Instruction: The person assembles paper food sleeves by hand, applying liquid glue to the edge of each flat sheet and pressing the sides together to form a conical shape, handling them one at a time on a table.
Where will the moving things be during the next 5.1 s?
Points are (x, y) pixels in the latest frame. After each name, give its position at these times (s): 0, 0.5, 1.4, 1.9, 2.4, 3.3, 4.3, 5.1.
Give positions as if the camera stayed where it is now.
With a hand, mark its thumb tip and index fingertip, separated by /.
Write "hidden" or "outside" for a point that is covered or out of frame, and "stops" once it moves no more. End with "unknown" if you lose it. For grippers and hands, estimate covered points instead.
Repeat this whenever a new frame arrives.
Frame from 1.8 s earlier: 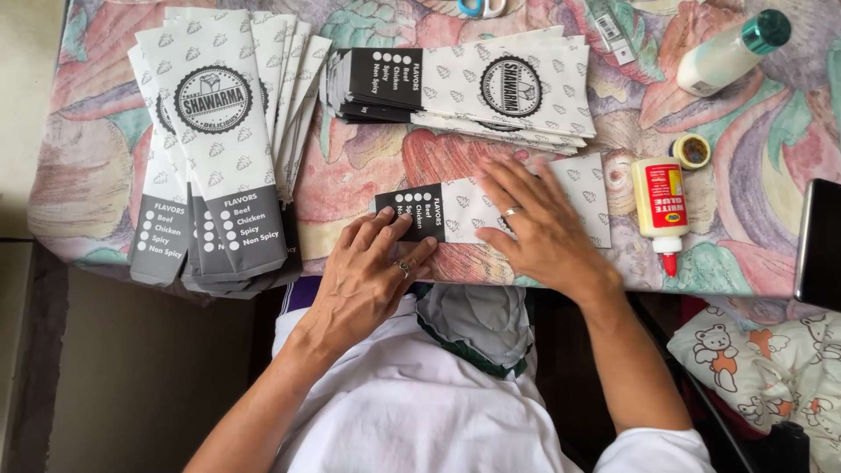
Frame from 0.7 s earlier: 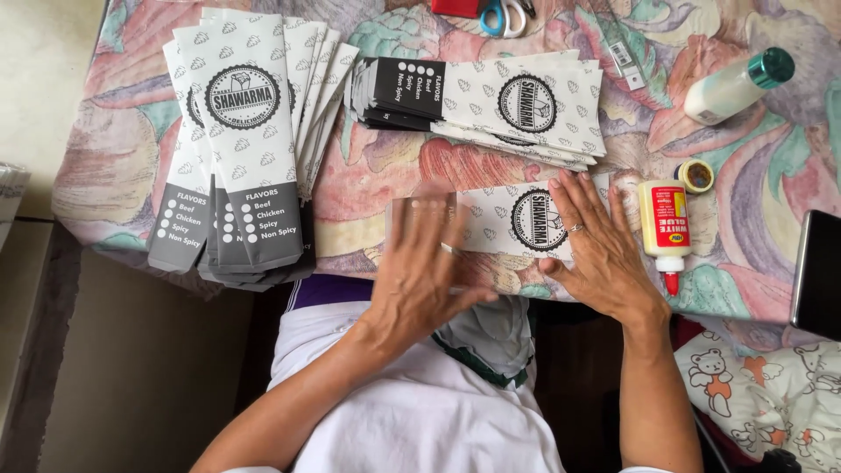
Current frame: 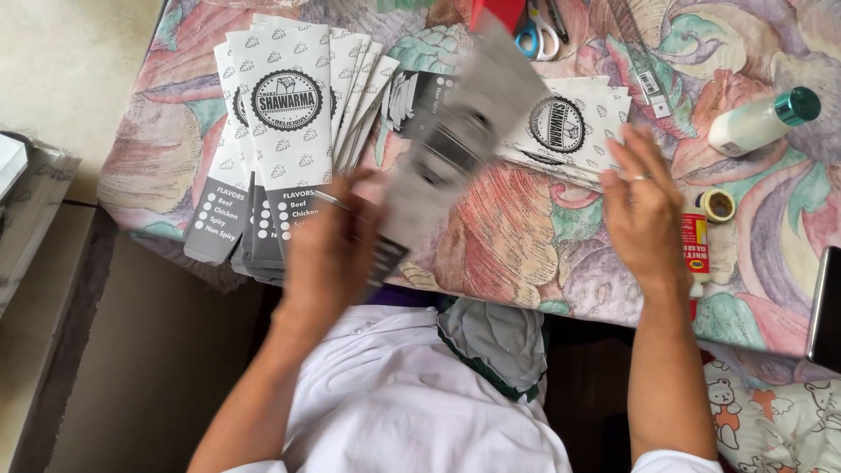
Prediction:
white glue bottle with red nozzle: (695, 250) (695, 250) (758, 284) (681, 273) (695, 280) (574, 236) (696, 243) (696, 243)
shawarma paper sleeve: (444, 160) (293, 129) stops
shawarma paper sleeve: (532, 120) (528, 195) (542, 227) (545, 227) (541, 229) (523, 212) (533, 229) (532, 230)
left hand: (382, 214)/(377, 183) (331, 162)/(332, 154) (488, 248)/(490, 237) (485, 217)/(475, 218) (482, 214)/(465, 217) (481, 218)/(474, 218) (435, 240)/(446, 240) (442, 245)/(444, 252)
right hand: (605, 171)/(605, 148) (579, 243)/(568, 233) (736, 288)/(772, 278) (661, 277)/(699, 270) (676, 281)/(722, 277) (583, 242)/(613, 223) (595, 276)/(588, 277) (594, 277)/(587, 278)

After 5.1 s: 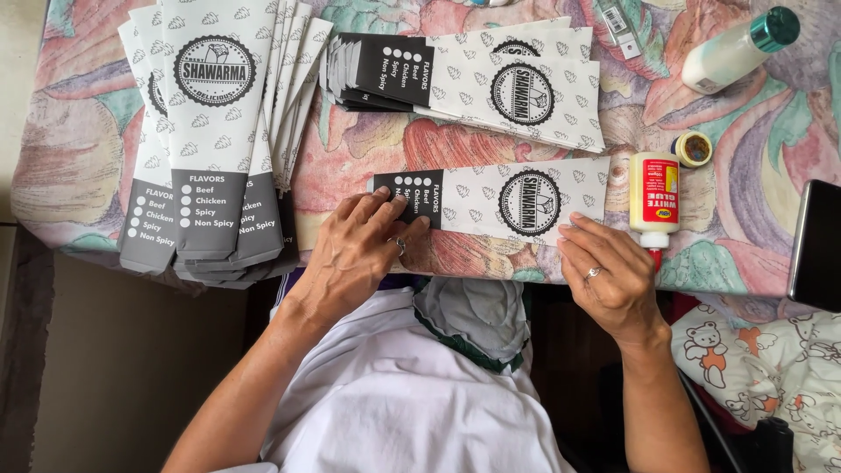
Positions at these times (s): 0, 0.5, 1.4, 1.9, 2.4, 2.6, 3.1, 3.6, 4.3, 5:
white glue bottle with red nozzle: (654, 201) (654, 201) (654, 201) (654, 201) (654, 201) (654, 201) (654, 201) (654, 201) (665, 204) (633, 244)
shawarma paper sleeve: (490, 201) (489, 203) (487, 204) (479, 204) (468, 204) (465, 201) (455, 238) (227, 123) stops
shawarma paper sleeve: (481, 84) (481, 84) (481, 84) (481, 84) (481, 84) (481, 84) (481, 84) (483, 130) (497, 203) (501, 199)
left hand: (400, 226)/(403, 234) (405, 237)/(407, 238) (425, 208)/(431, 197) (431, 215)/(437, 170) (439, 227)/(452, 185) (435, 228)/(452, 191) (425, 278)/(426, 263) (193, 131)/(142, 96) (448, 229)/(452, 213) (440, 180)/(421, 186)
right hand: (565, 242)/(558, 244) (479, 218)/(476, 209) (509, 242)/(533, 161) (482, 250)/(512, 173) (545, 248)/(589, 170) (487, 312)/(511, 211) (598, 204)/(608, 172) (552, 165)/(542, 148) (654, 221)/(691, 188) (622, 250)/(656, 231)

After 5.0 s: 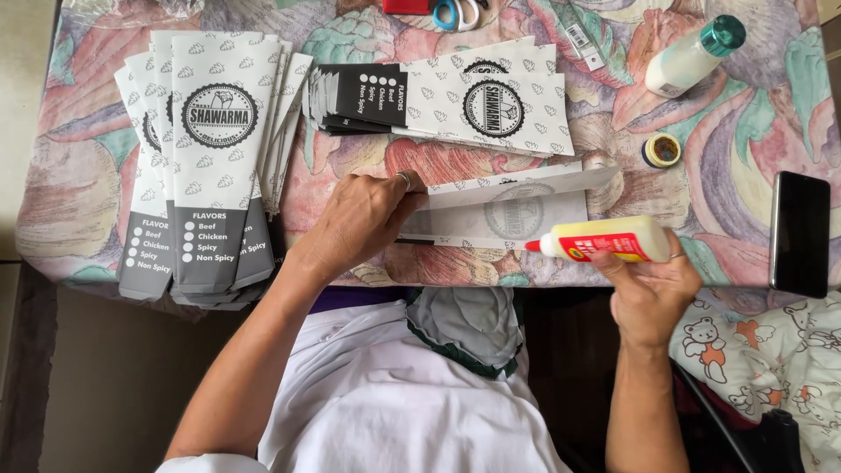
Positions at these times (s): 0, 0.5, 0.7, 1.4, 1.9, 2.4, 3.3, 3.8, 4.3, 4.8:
white glue bottle with red nozzle: (605, 242) (646, 249) (580, 246) (450, 224) (645, 211) stops
shawarma paper sleeve: (480, 208) (477, 208) (474, 208) (473, 185) (462, 215) stops
left hand: (419, 194)/(402, 200) (415, 193)/(394, 200) (411, 193)/(403, 197) (414, 188)/(407, 194) (418, 246)/(416, 230) (388, 241)/(395, 240) (396, 250)/(416, 234) (427, 275)/(434, 241) (450, 226)/(443, 217) (397, 220)/(393, 229)
right hand: (600, 249)/(630, 229) (639, 253)/(675, 238) (573, 257)/(607, 238) (460, 238)/(487, 215) (660, 195)/(683, 182) (555, 248)/(545, 248) (544, 254)/(545, 245) (482, 244)/(481, 228) (493, 251)/(509, 178) (496, 252)/(508, 176)

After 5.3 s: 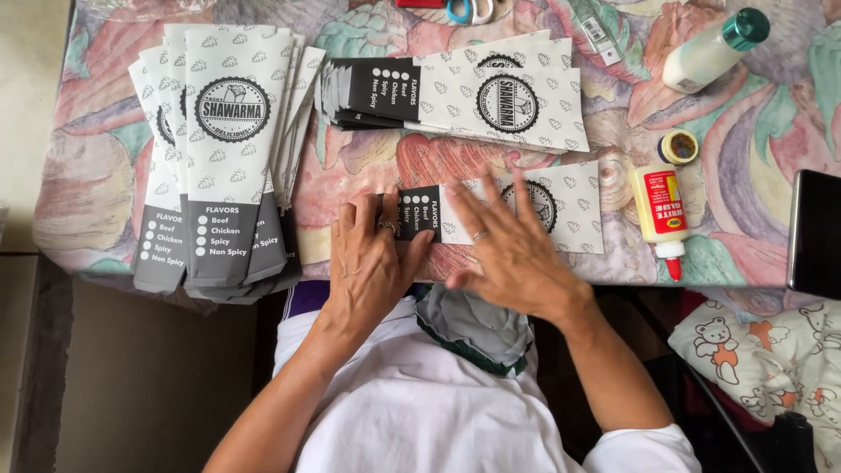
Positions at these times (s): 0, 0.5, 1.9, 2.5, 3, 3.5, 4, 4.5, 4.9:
white glue bottle with red nozzle: (662, 212) (662, 212) (662, 212) (664, 214) (653, 241) (659, 236) (616, 236) (452, 225) (656, 198)
shawarma paper sleeve: (489, 210) (484, 213) (234, 171) stops
shawarma paper sleeve: (467, 99) (467, 99) (478, 174) (483, 206) (486, 208) (484, 204) (484, 203) (482, 186) (479, 211)
left hand: (433, 235)/(392, 192) (428, 235)/(390, 188) (219, 168)/(183, 146) (435, 241)/(439, 217) (428, 196)/(418, 195) (423, 192)/(408, 192) (417, 190)/(397, 194) (409, 183)/(408, 185) (420, 214)/(423, 211)
right hand: (450, 287)/(450, 183) (510, 259)/(552, 169) (541, 199)/(524, 186) (649, 225)/(686, 193) (646, 248)/(687, 226) (649, 238)/(691, 223) (606, 238)/(642, 228) (441, 240)/(470, 218) (656, 198)/(703, 180)

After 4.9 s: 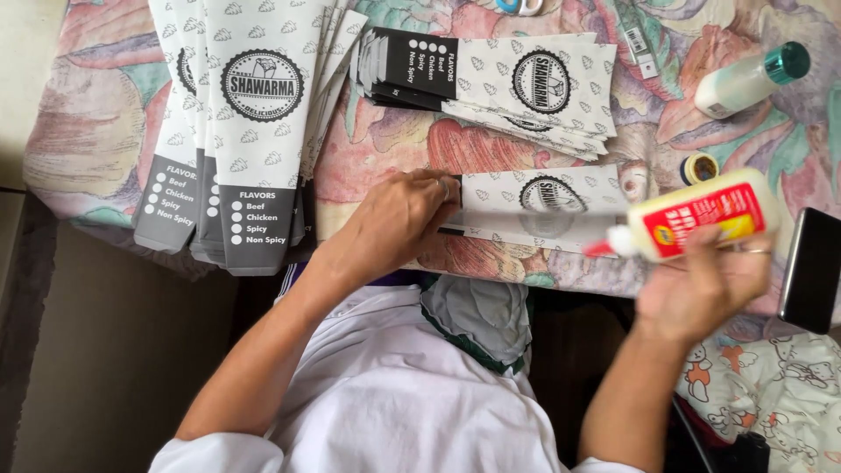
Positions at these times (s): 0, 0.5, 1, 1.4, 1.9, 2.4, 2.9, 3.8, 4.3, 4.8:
left hand: (452, 205)/(454, 202) (419, 227)/(431, 222) (418, 229)/(431, 227) (423, 229)/(432, 227) (434, 231)/(447, 232) (436, 238)/(446, 237) (457, 223)/(466, 218) (411, 206)/(414, 188) (477, 220)/(451, 223) (478, 221)/(457, 201)
right hand: (690, 219)/(738, 207) (608, 237)/(605, 237) (583, 246)/(579, 247) (582, 244)/(581, 244) (582, 245)/(581, 245) (500, 227)/(498, 219) (541, 239)/(560, 170) (540, 244)/(561, 174) (570, 212)/(593, 173) (549, 222)/(573, 174)

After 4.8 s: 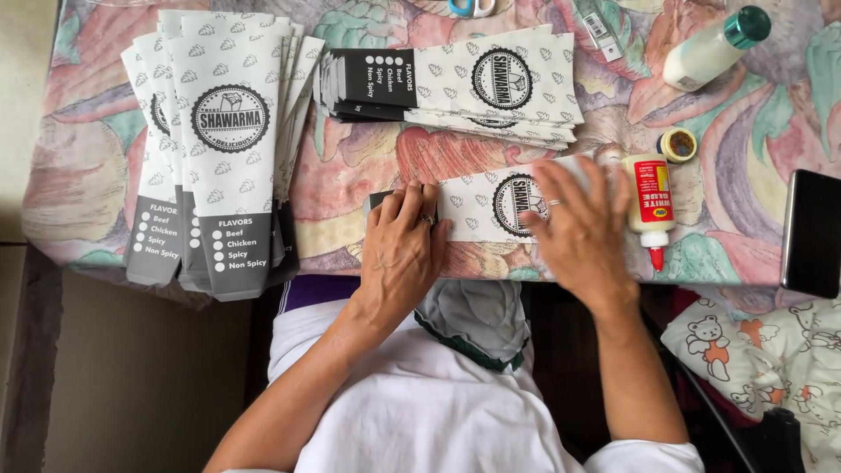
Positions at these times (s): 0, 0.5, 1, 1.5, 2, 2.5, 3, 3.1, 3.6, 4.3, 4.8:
white glue bottle with red nozzle: (650, 202) (650, 202) (650, 202) (650, 202) (650, 202) (650, 202) (741, 198) (741, 209) (725, 248) (615, 228) (677, 231)
shawarma paper sleeve: (482, 208) (484, 208) (481, 206) (490, 221) (269, 129) (238, 139) stops
shawarma paper sleeve: (460, 79) (460, 79) (460, 79) (460, 79) (460, 80) (480, 213) (484, 204) stops
left hand: (448, 222)/(427, 205) (465, 236)/(445, 182) (459, 235)/(447, 190) (475, 269)/(460, 237) (223, 174)/(205, 148) (415, 227)/(424, 200) (442, 238)/(443, 215) (441, 236)/(442, 217) (427, 212)/(400, 229) (434, 195)/(419, 195) (432, 195)/(417, 194)
right hand: (517, 215)/(538, 165) (509, 237)/(533, 171) (505, 294)/(528, 219) (591, 183)/(604, 148) (518, 140)/(514, 112) (618, 210)/(635, 187) (703, 215)/(743, 193) (716, 222)/(762, 197) (715, 259)/(775, 239) (603, 234)/(649, 224) (659, 234)/(710, 235)

